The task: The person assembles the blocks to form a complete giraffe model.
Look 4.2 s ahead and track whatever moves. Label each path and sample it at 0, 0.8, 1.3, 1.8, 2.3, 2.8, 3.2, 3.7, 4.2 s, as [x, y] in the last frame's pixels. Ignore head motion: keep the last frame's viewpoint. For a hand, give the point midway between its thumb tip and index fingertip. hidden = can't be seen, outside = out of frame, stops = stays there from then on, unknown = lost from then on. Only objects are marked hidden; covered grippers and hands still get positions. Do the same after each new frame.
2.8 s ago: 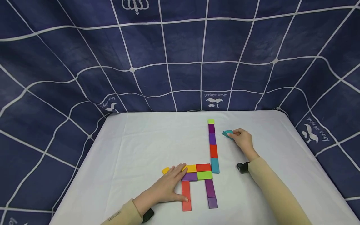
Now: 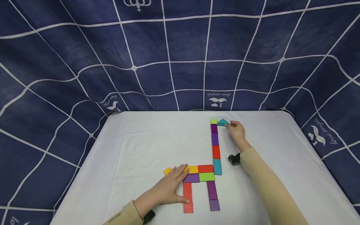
right hand: [229, 124] [218, 166] [207, 191] [207, 194] [208, 194] unknown

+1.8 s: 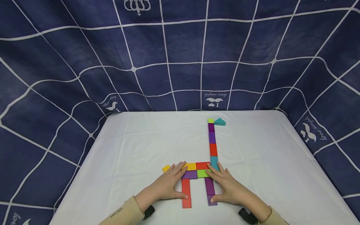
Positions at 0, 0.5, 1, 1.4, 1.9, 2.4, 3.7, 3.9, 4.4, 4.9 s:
yellow rectangular block: [167, 169] [167, 169] [169, 172] [169, 173] [171, 171] stops

